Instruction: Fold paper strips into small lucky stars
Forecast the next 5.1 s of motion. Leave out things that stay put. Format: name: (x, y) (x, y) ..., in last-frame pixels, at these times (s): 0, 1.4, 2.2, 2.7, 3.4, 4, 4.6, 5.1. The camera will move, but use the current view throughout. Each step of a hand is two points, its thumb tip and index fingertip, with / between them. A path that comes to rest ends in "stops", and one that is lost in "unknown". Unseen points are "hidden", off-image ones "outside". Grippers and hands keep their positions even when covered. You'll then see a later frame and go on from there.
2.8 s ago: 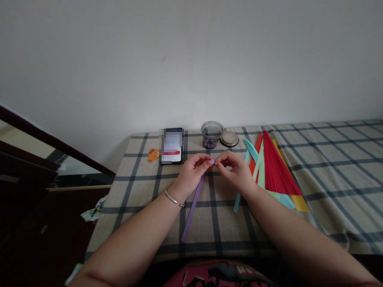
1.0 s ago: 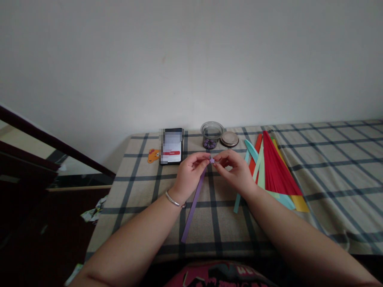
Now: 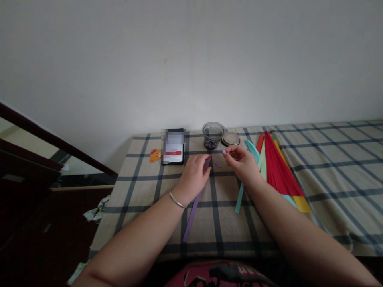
purple paper strip: (195, 206) (191, 203) (187, 208) (190, 199) (190, 200) (209, 200) (214, 201) (217, 201)
left hand: (208, 168)/(211, 157) (207, 166)/(208, 165) (212, 168)/(212, 167) (212, 163)/(212, 162) (210, 159)/(209, 160) (210, 163)/(212, 158) (211, 164)/(213, 159) (209, 164)/(214, 165)
right hand: (222, 153)/(225, 154) (220, 147)/(222, 149) (212, 160)/(214, 161) (212, 160)/(210, 161) (213, 160)/(210, 160) (217, 160)/(215, 164) (217, 161)/(215, 161) (218, 161)/(217, 165)

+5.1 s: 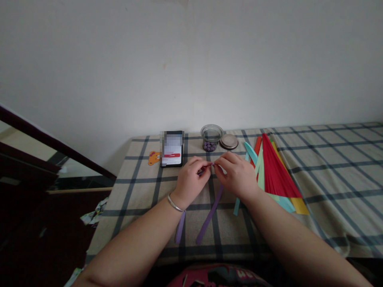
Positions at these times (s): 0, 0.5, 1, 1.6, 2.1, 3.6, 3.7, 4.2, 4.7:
purple paper strip: (215, 204) (216, 204) (200, 193) (191, 205) (202, 177) (201, 190) (200, 191) (207, 163) (200, 177)
purple paper strip: (183, 215) (180, 217) (173, 233) hidden hidden hidden hidden hidden hidden
left hand: (208, 167)/(212, 168) (208, 165)/(210, 167) (204, 164)/(204, 156) (210, 169)/(213, 168) (216, 173)/(212, 169) (216, 169)/(213, 162) (218, 171)/(214, 162) (209, 162)/(211, 159) (209, 162)/(205, 160)
right hand: (216, 164)/(215, 167) (215, 165)/(214, 168) (216, 158)/(217, 159) (216, 159)/(219, 166) (214, 160)/(219, 172) (214, 165)/(219, 167) (214, 165)/(218, 167) (215, 165)/(215, 165) (214, 164)/(217, 162)

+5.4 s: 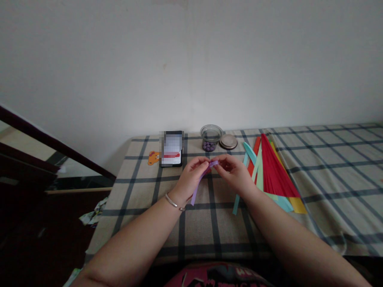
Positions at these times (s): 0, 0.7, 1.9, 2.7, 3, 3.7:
purple paper strip: (202, 175) (212, 163) (212, 166) (214, 164) (210, 165) (212, 167)
right hand: (214, 165)/(211, 162) (213, 165)/(211, 163) (214, 164)/(213, 165) (215, 165)/(217, 166) (217, 161)/(220, 165) (215, 166)/(216, 168)

